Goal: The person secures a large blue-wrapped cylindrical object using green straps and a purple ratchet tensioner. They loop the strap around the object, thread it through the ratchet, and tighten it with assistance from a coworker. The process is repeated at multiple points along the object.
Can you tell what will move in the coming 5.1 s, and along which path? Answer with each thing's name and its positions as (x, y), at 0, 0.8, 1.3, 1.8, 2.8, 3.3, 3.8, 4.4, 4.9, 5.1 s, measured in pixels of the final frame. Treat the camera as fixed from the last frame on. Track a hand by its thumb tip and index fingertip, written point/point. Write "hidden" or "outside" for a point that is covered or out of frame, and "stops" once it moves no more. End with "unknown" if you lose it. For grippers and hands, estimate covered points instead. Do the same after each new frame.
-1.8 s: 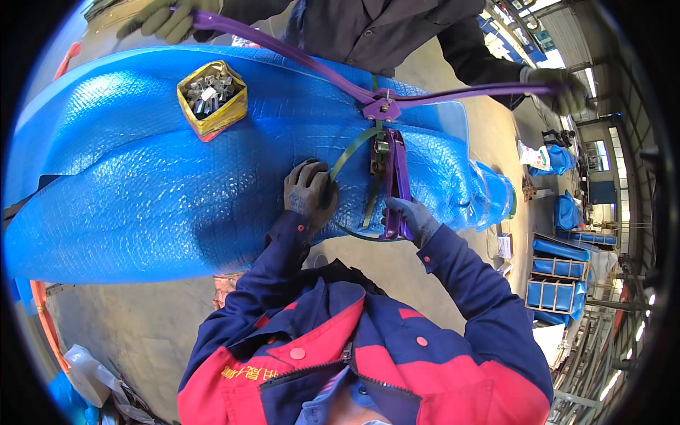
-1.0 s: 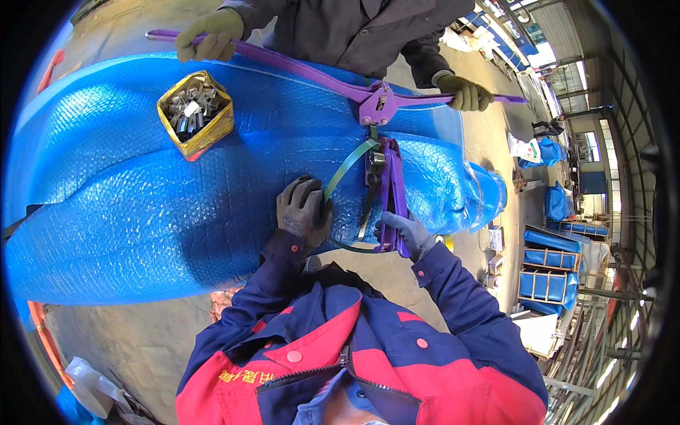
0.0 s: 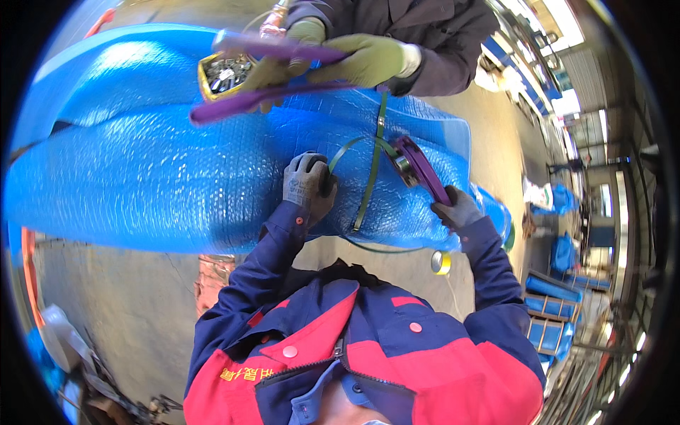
purple ratchet strap tensioner: (419, 170) (391, 245) (312, 371) (297, 382) outside (189, 423) (128, 392) (123, 269) (245, 160) (319, 136)
long green plastic strap: (342, 152) (449, 215) (357, 334) (374, 412) outside outside outside (202, 420) (257, 377) (333, 296)
left hand: (333, 180)/(330, 170) (402, 314)/(380, 298) (346, 381)/(340, 373) (324, 404)/(310, 402) outside outside outside/(145, 418) (107, 344)/(110, 345) (80, 258)/(84, 257) (60, 231)/(63, 219)
right hand: (431, 208)/(437, 201) (418, 282)/(413, 278) (369, 358)/(362, 355) (353, 423)/(337, 421) outside outside (149, 424)/(145, 416) (120, 301)/(122, 294) (266, 162)/(263, 167) (361, 121)/(357, 127)

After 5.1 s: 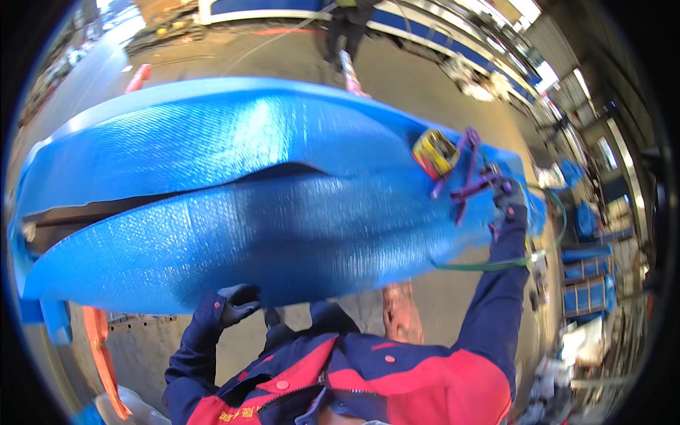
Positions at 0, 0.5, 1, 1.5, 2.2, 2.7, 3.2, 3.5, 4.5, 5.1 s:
long green plastic strap: (510, 263) (551, 227) (353, 212) (378, 205) (382, 226) (393, 207) (364, 209) (362, 218) (406, 354) (440, 408)
left hand: (256, 304)/(255, 290) (210, 229)/(197, 193) (217, 229)/(204, 209) (230, 184)/(224, 171) (224, 179)/(216, 174) (199, 161)/(192, 165) (214, 185)/(208, 177) (217, 176)/(204, 178) (291, 313)/(296, 312) (385, 378)/(382, 375)
right hand: (502, 175)/(501, 178) (497, 179)/(492, 184) (304, 162)/(291, 146) (347, 133)/(345, 126) (370, 171)/(379, 168) (396, 158)/(399, 154) (374, 162)/(384, 164) (370, 171)/(381, 165) (275, 369)/(286, 353) outside

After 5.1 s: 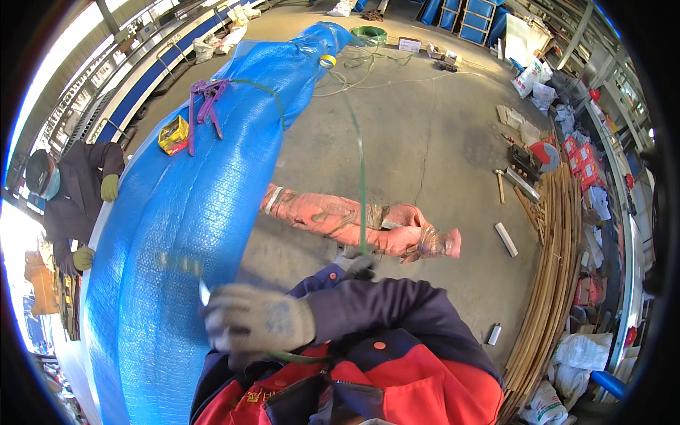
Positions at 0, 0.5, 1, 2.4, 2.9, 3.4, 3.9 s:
long green plastic strap: (363, 228) (333, 251) (422, 192) (362, 293) (449, 327) (298, 346) (283, 371)
left hand: (308, 266)/(312, 265) (326, 224)/(347, 228) (315, 245)/(321, 249) (380, 318)/(377, 308) (248, 421)/(248, 416) (217, 421)/(190, 413) (308, 420)/(297, 410)
right hand: (246, 344)/(224, 327) (310, 154)/(306, 160) (470, 147)/(469, 150) (362, 251)/(359, 253) (514, 179)/(505, 172) (299, 336)/(298, 345) (252, 405)/(249, 401)

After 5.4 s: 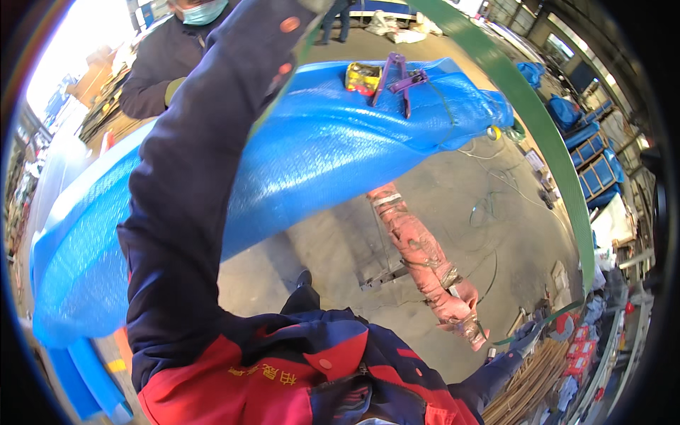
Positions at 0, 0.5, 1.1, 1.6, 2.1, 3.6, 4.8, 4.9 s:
long green plastic strap: (526, 106) (421, 139) (402, 110) (413, 88) (391, 88) (391, 88) (313, 293) (295, 304)
left hand: outside outside (294, 29)/(299, 26) (279, 48)/(268, 26) (305, 277)/(287, 261) (351, 318)/(344, 321) (319, 296)/(310, 301) (289, 290)/(278, 288)
right hand: (543, 321)/(537, 312) (448, 305)/(437, 304) (437, 266)/(427, 269) (495, 205)/(501, 181) (419, 116)/(413, 107) (370, 219)/(370, 215) (313, 202)/(299, 210) (324, 206)/(314, 211)

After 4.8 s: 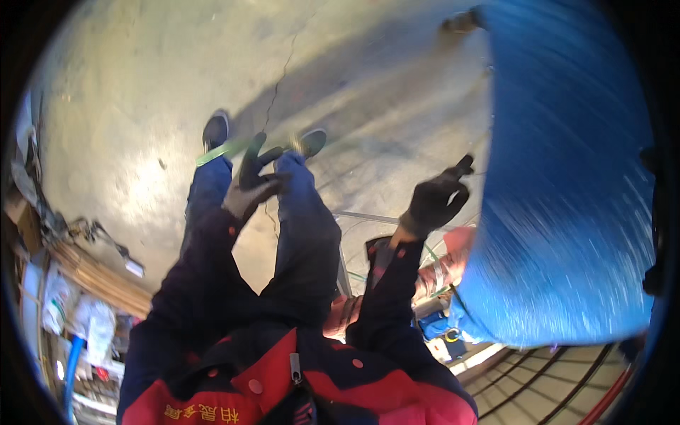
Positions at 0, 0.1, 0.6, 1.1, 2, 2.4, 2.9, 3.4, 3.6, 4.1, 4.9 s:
purple ratchet strap tensioner: (539, 327) (539, 327) (539, 327) (539, 327) (539, 327) (539, 327) (539, 318) (533, 327) (533, 382) (555, 375) (585, 316)
long green plastic strap: (276, 149) (243, 209) (542, 265) (534, 327) (580, 368) (573, 352) (625, 268) (621, 250) (622, 241) (605, 280) (627, 273)
left hand: (273, 174)/(257, 139) (289, 199)/(282, 114) (483, 340)/(504, 346) (486, 356)/(503, 350) (560, 348)/(564, 347) (533, 337)/(539, 335) (587, 292)/(588, 288) (590, 266)/(588, 267) (590, 256)/(586, 257) (567, 301)/(560, 294) (585, 295)/(583, 283)
right hand: (481, 186)/(474, 150) (476, 227)/(475, 208) (435, 248)/(456, 219) (464, 365)/(483, 342) (587, 393)/(594, 379) (594, 374)/(592, 362) (545, 339)/(536, 328) (538, 330)/(537, 329) (529, 381)/(529, 379) (507, 422)/(518, 410) (560, 366)/(567, 351)

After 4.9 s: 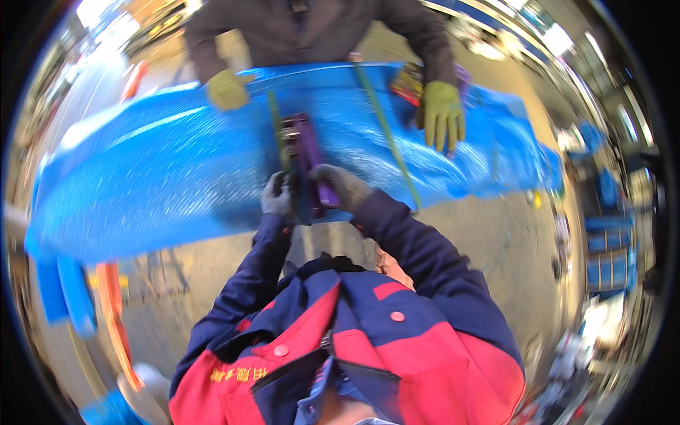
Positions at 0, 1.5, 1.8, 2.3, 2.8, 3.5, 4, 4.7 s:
purple ratchet strap tensioner: (304, 161) (316, 170) (316, 170) (316, 171) (304, 167) (304, 164) (299, 163) (291, 155)
long green plastic strap: (277, 133) (280, 137) (279, 135) (282, 132) (284, 118) (324, 100) (282, 137) (278, 115)
left hand: (289, 175)/(291, 173) (279, 165)/(278, 151) (280, 164)/(277, 150) (277, 165)/(276, 152) (292, 172)/(281, 151) (290, 152)/(287, 151) (279, 151)/(285, 148) (274, 155)/(273, 149)
right hand: (314, 183)/(309, 179) (325, 189)/(324, 185) (326, 189)/(325, 184) (325, 190)/(325, 185) (308, 186)/(313, 182) (325, 123)/(329, 122) (291, 231)/(289, 221) (279, 158)/(287, 125)

